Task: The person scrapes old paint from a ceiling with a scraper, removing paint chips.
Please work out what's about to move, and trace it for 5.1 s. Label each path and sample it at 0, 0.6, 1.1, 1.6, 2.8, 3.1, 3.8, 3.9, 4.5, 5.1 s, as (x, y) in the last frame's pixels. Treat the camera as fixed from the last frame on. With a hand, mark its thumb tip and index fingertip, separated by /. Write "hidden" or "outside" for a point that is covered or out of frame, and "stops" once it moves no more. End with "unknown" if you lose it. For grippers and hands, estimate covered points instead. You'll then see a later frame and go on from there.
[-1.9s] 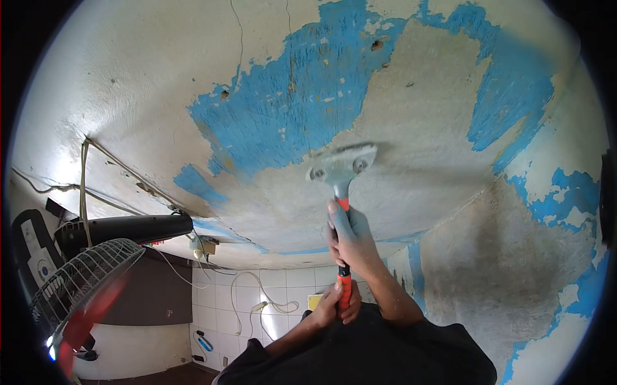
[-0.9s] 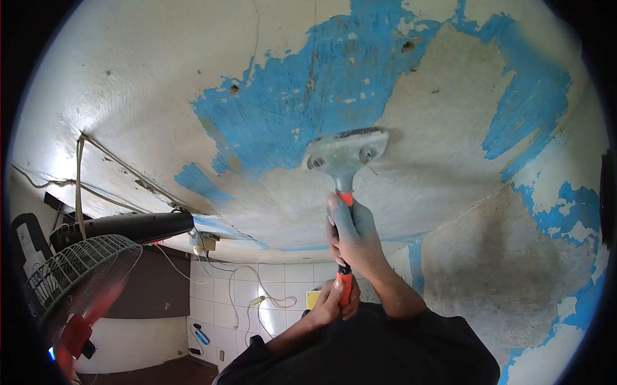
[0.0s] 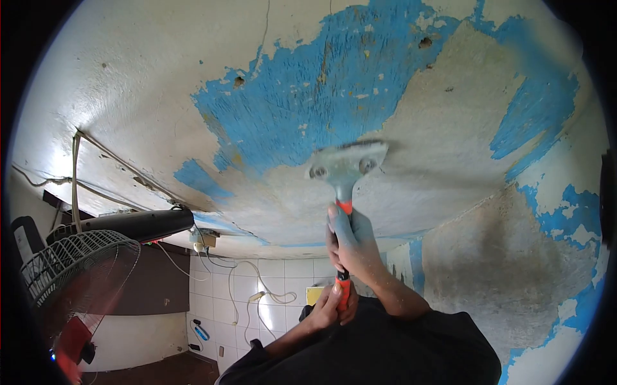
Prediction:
metal scraper with orange and black handle: (345, 205) (349, 206) (353, 196) (358, 209) (371, 197) (369, 194) (342, 218) (340, 218) (324, 214) (327, 220)
left hand: (334, 285)/(349, 302) (340, 286)/(354, 306) (343, 282)/(356, 302) (345, 286)/(358, 305) (354, 288)/(367, 308) (354, 285)/(367, 307) (333, 290)/(348, 309) (328, 292)/(342, 310) (322, 284)/(339, 303) (319, 288)/(334, 307)
right hand: (329, 208)/(334, 233) (336, 208)/(339, 232) (338, 200)/(343, 229) (345, 210)/(346, 233) (359, 198)/(357, 223) (358, 199)/(358, 225) (353, 221)/(334, 246) (351, 222)/(331, 248) (327, 215)/(321, 244) (328, 217)/(321, 246)

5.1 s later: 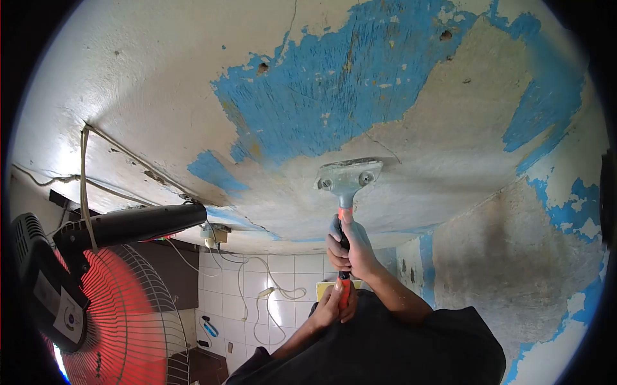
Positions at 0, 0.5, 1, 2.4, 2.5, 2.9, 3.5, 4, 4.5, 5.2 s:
metal scraper with orange and black handle: (345, 212) (350, 205) (358, 184) (362, 194) (364, 193) (370, 192) (365, 190) (368, 189) (360, 198) (365, 200)
left hand: (336, 281)/(350, 300) (337, 278)/(349, 300) (336, 267)/(347, 294) (341, 272)/(351, 299) (345, 272)/(357, 297) (347, 274)/(357, 301) (340, 275)/(351, 302) (343, 275)/(355, 301) (337, 278)/(349, 303) (345, 280)/(354, 308)
right hand: (348, 208)/(340, 238) (352, 205)/(342, 235) (367, 183)/(347, 218) (364, 193)/(350, 229) (368, 193)/(355, 227) (373, 194)/(358, 229) (365, 192)/(354, 228) (371, 189)/(357, 226) (362, 195)/(349, 231) (367, 201)/(354, 234)

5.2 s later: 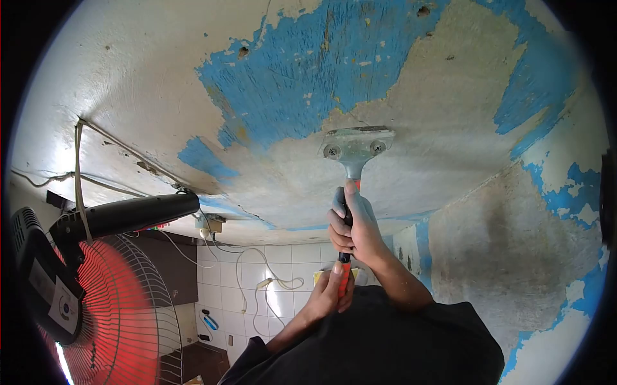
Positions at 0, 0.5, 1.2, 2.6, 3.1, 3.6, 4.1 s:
metal scraper with orange and black handle: (354, 182) (362, 176) (359, 177) (362, 167) (359, 175) (363, 166) (376, 151)
left hand: (336, 264)/(347, 293) (339, 256)/(349, 286) (331, 259)/(344, 290) (328, 257)/(337, 289) (328, 262)/(338, 290) (333, 258)/(350, 277) (359, 251)/(375, 272)
right hand: (354, 181)/(343, 216) (364, 171)/(350, 208) (357, 172)/(346, 208) (362, 165)/(346, 202) (360, 173)/(344, 208) (368, 163)/(352, 199) (381, 149)/(370, 187)

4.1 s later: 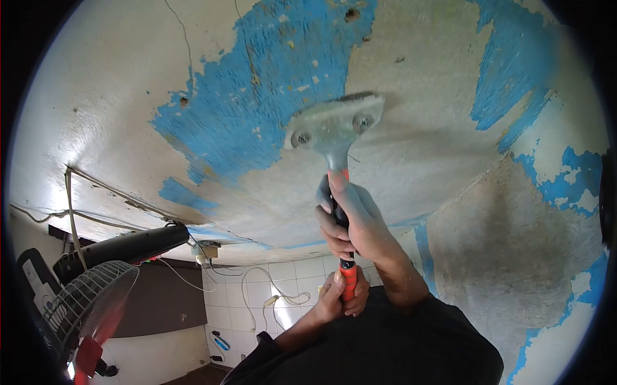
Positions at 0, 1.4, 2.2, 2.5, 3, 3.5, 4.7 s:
metal scraper with orange and black handle: (338, 173) (346, 192) (345, 193) (357, 187) (364, 173) (358, 185) (349, 186)
left hand: (335, 274)/(356, 292) (347, 286)/(369, 305) (338, 284)/(359, 303) (346, 283)/(365, 303) (345, 277)/(365, 299) (343, 283)/(362, 303) (336, 280)/(359, 299)
right hand: (335, 174)/(331, 213) (337, 194)/(340, 222) (335, 193)/(335, 221) (348, 191)/(346, 218) (361, 173)/(355, 210) (350, 187)/(347, 218) (364, 191)/(342, 232)

